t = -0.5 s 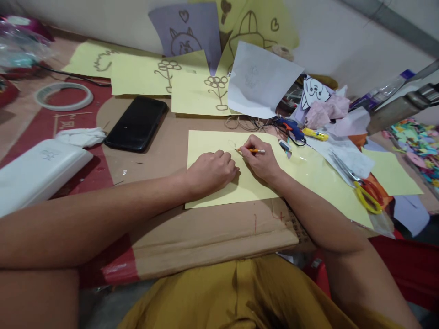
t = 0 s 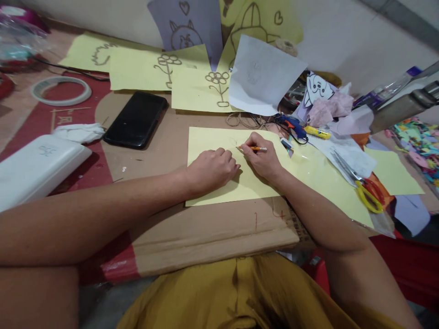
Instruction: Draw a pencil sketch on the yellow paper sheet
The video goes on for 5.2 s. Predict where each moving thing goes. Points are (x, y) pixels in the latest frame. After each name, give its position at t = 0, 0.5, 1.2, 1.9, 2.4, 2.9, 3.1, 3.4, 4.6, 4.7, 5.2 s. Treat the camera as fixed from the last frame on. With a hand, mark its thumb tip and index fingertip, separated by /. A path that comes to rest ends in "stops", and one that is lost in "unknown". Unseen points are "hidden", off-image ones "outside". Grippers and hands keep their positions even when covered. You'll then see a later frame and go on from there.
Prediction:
short yellow pencil: (253, 148) (253, 147) (252, 148) (253, 147) (251, 147) (252, 147) (251, 147) (251, 146) (246, 143) stops
right hand: (243, 145)/(250, 151) (242, 144)/(249, 151) (242, 145)/(248, 151) (242, 144)/(249, 150) (241, 144)/(247, 151) (242, 145)/(249, 151) (241, 145)/(247, 151) (240, 144)/(247, 150) (235, 140)/(242, 146) stops

